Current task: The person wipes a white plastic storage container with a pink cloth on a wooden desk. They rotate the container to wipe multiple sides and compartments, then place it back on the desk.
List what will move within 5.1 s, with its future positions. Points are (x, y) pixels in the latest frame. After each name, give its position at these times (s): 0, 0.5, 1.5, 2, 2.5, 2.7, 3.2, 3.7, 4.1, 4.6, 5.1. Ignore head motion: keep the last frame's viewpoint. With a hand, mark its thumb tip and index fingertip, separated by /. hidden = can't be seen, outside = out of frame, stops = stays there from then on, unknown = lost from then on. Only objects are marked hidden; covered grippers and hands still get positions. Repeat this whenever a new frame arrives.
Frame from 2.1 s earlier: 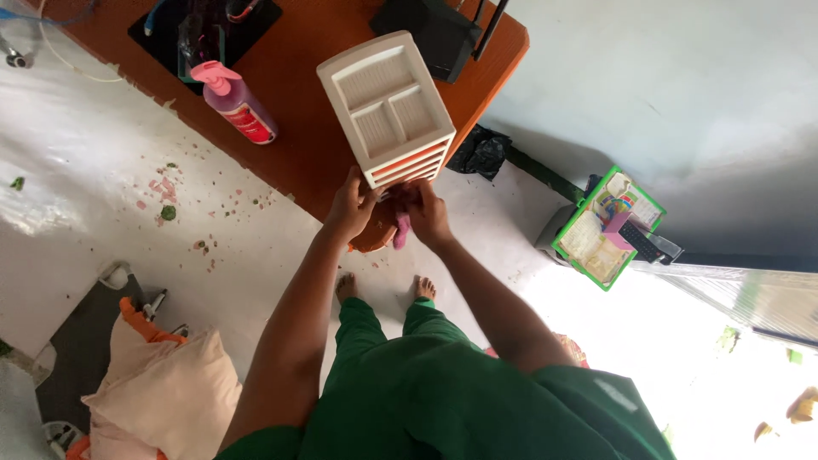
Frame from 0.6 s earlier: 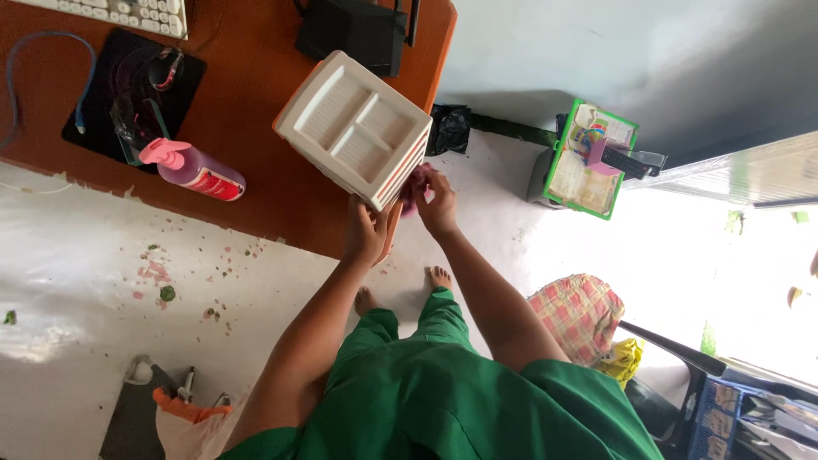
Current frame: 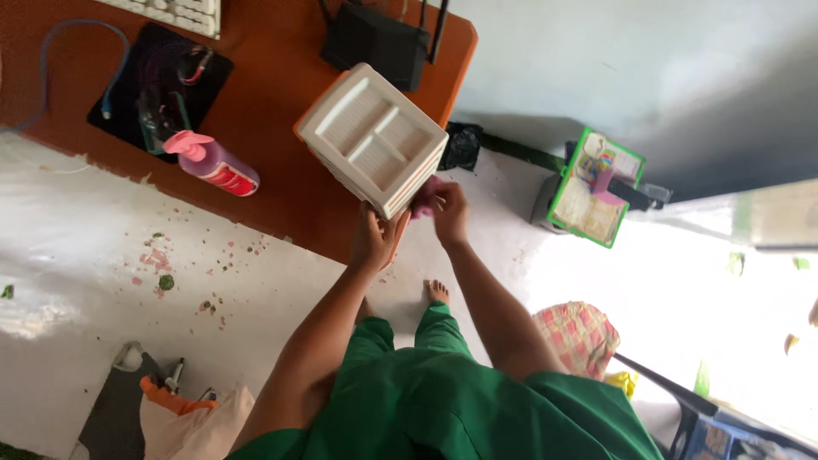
white plastic drawer container: (373, 141) (373, 142) (345, 135) (352, 141) (352, 144) (357, 144) (356, 141) (353, 140) stops
pink cloth: (426, 198) (425, 200) (428, 244) (420, 190) (411, 240) (428, 217) (401, 261) (405, 242) (412, 265) (420, 205) (451, 173)
left hand: (399, 213)/(383, 196) (400, 216)/(383, 198) (386, 204)/(371, 190) (391, 211)/(369, 194) (390, 216)/(365, 196) (392, 214)/(366, 194) (390, 213)/(363, 191) (388, 211)/(358, 189) (384, 204)/(354, 181) (395, 198)/(359, 176) (402, 199)/(371, 180)
right hand: (433, 195)/(436, 183) (432, 214)/(423, 184) (409, 203)/(422, 170) (420, 195)/(415, 185) (429, 206)/(420, 194) (393, 231)/(390, 219) (393, 234)/(384, 224) (402, 224)/(392, 217) (411, 243)/(412, 242) (410, 223)/(416, 199) (415, 199)/(412, 191)

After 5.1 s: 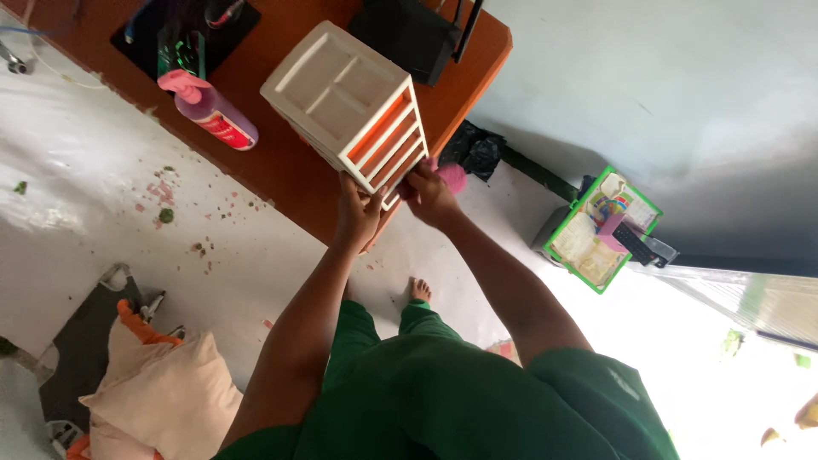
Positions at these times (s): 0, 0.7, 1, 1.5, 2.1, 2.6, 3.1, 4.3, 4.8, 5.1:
white plastic drawer container: (348, 111) (355, 120) (351, 116) (347, 115) (358, 130) (338, 123) (335, 127) (340, 133) (341, 133) (347, 132)
pink cloth: (446, 176) (415, 207) (418, 221) (409, 206) (435, 180) (406, 201) (413, 193) (398, 215) (404, 237) (410, 226)
left hand: (383, 187)/(358, 161) (382, 197)/(359, 171) (383, 193)/(359, 167) (384, 192)/(361, 164) (374, 211)/(354, 182) (335, 190)/(327, 183) (312, 178)/(313, 177) (292, 174)/(274, 161) (347, 163)/(305, 123) (349, 163)/(311, 127)
right hand: (404, 193)/(403, 184) (420, 198)/(413, 178) (433, 207)/(431, 196) (422, 187)/(423, 171) (446, 166)/(445, 157) (417, 180)/(404, 164) (401, 164)/(395, 148) (399, 187)/(394, 165) stops

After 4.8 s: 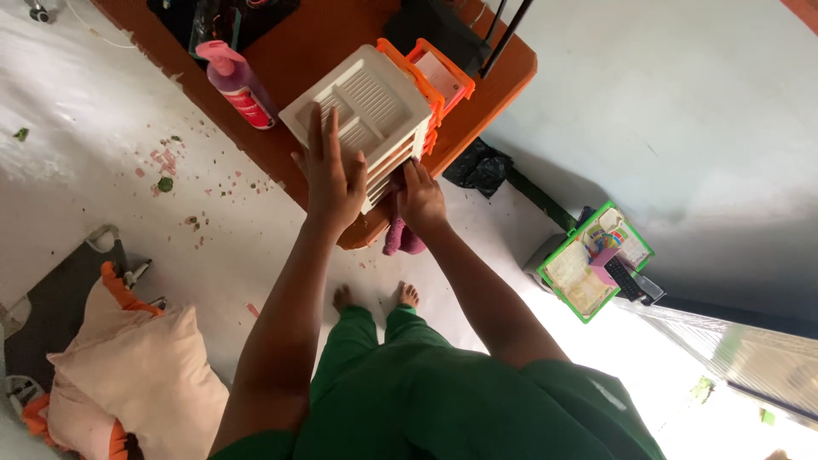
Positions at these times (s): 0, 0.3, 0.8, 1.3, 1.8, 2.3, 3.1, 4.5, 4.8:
white plastic drawer container: (360, 123) (366, 123) (363, 120) (362, 128) (356, 135) (351, 128) (350, 127) (347, 122) (342, 121)
pink cloth: (403, 235) (409, 226) (393, 239) (402, 235) (423, 201) (386, 213) (392, 236) (353, 219) (345, 221)
left hand: (364, 152)/(331, 105) (365, 152)/(336, 110) (366, 149)/(331, 101) (362, 152)/(329, 96) (362, 133)/(333, 84) (358, 131)/(337, 78) (353, 128)/(333, 73) (339, 131)/(349, 91) (335, 130)/(347, 89)
right hand: (401, 190)/(400, 165) (404, 192)/(404, 169) (399, 177)/(403, 167) (439, 205)/(432, 191) (420, 198)/(443, 180) (377, 201)/(379, 166) (387, 197)/(389, 161) (377, 178)/(367, 158) (346, 197)/(342, 178)

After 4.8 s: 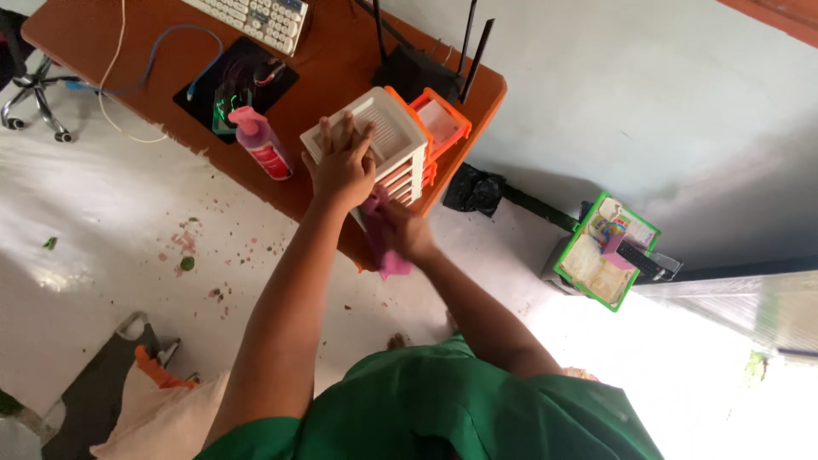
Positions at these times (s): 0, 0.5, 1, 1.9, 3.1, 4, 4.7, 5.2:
white plastic drawer container: (368, 151) (366, 146) (370, 148) (368, 148) (398, 172) (392, 171) (390, 168) (379, 140)
pink cloth: (385, 235) (400, 233) (395, 241) (358, 237) (431, 265) (359, 236) (448, 265) (436, 199)
left hand: (367, 157)/(372, 122) (367, 150)/(371, 115) (370, 152)/(376, 117) (370, 147)/(368, 119) (384, 250)/(371, 235) (370, 213)/(329, 213) (447, 232)/(438, 234) (409, 169)/(404, 117)
right hand: (382, 214)/(377, 197) (402, 195)/(393, 173) (418, 212)/(397, 204) (363, 226)/(358, 208) (410, 260)/(383, 242) (384, 184)/(366, 150) (436, 243)/(440, 215) (403, 200)/(399, 184)

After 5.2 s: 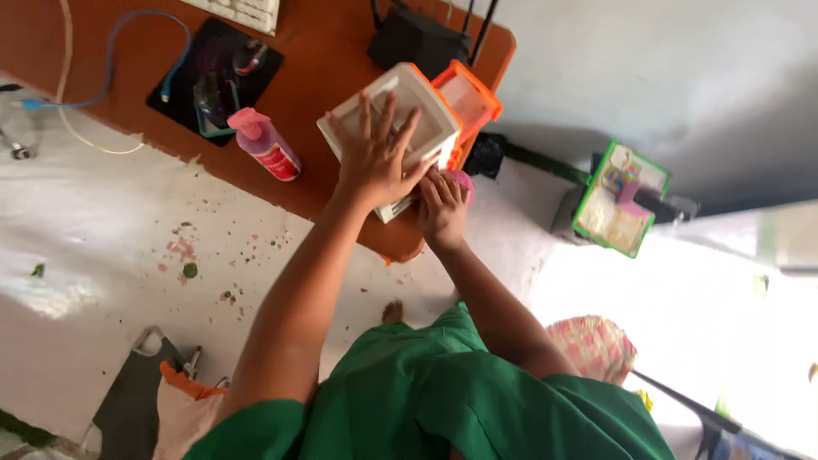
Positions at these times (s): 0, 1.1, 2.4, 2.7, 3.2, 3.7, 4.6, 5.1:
pink cloth: (459, 188) hidden (444, 205) (440, 195) (442, 201) (444, 205) (446, 195) (425, 234)
right hand: (423, 194)/(418, 178) (412, 210)/(389, 189) (455, 188)/(454, 178) (425, 194)/(424, 184) (408, 217)/(396, 197) (412, 218)/(402, 197) (413, 195)/(414, 179) (437, 217)/(416, 208)

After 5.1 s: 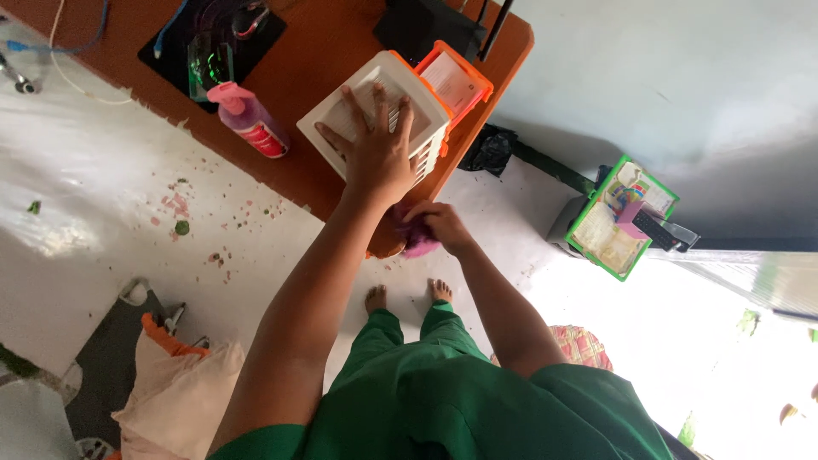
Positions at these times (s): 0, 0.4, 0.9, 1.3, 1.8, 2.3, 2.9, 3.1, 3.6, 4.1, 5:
white plastic drawer container: (376, 126) (381, 122) (382, 126) (383, 127) (378, 124) (351, 122) (352, 134) stops
pink cloth: (417, 235) (453, 208) (430, 234) (432, 224) (430, 229) (446, 235) (475, 228) (475, 227) (485, 212) (468, 209) (472, 214)
orange drawer with papers: (454, 80) (454, 80) (454, 80) (454, 80) (454, 80) (454, 80) (454, 80) (454, 80) (454, 80) (471, 145) hidden
left hand: (412, 160)/(402, 100) (419, 156)/(409, 98) (418, 158)/(408, 102) (420, 161)/(411, 104) (415, 164)/(408, 102) (378, 160)/(392, 98) (487, 291)/(490, 240) (492, 299)/(490, 249) (483, 283)/(478, 235) (461, 184)/(440, 146) (410, 159)/(376, 123)
right hand: (432, 219)/(412, 207) (415, 199)/(415, 179) (415, 206)/(411, 187) (421, 202)/(420, 181) (412, 212)/(400, 194) (478, 205)/(469, 200) (494, 202)/(486, 204) (497, 197)/(489, 198) (513, 167)/(504, 167) (482, 151)/(473, 164) (444, 176)/(440, 180)

